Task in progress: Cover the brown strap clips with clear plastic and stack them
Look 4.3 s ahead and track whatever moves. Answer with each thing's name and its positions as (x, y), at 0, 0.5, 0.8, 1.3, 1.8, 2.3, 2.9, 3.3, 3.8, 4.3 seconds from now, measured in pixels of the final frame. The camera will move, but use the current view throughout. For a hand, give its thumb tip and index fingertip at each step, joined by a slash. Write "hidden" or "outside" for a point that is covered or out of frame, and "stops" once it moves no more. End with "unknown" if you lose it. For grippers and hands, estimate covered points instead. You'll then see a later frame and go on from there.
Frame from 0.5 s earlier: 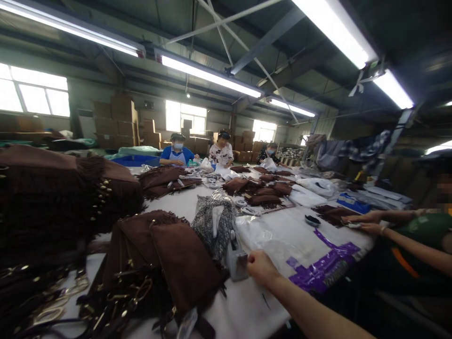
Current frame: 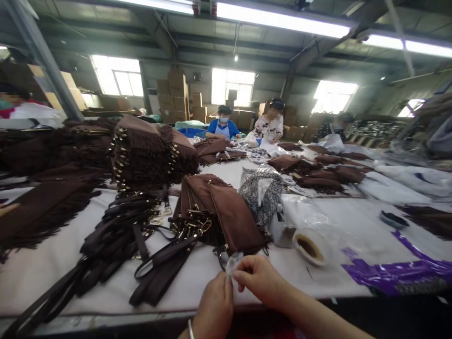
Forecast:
brown strap with clip in clear plastic sleeve: (232, 266) (226, 271) (224, 270) (232, 275) (232, 288) (237, 278) (242, 297) (244, 296) (245, 293) (243, 280)
left hand: (229, 274)/(236, 286) (217, 290)/(225, 291) (218, 287)/(224, 280) (226, 276)/(228, 289) (230, 288)/(238, 306) (234, 285)/(242, 292) (237, 281)/(236, 288) (230, 277)/(230, 289) (239, 288)/(239, 293) (246, 293)/(250, 305)
right hand: (238, 276)/(237, 287) (231, 275)/(232, 282) (229, 277)/(231, 282) (238, 286)/(236, 279) (239, 286)/(235, 280) (234, 285)/(235, 291) (242, 290)/(242, 294) (241, 290)/(246, 296) (245, 291)/(247, 295) (242, 292)/(243, 298)

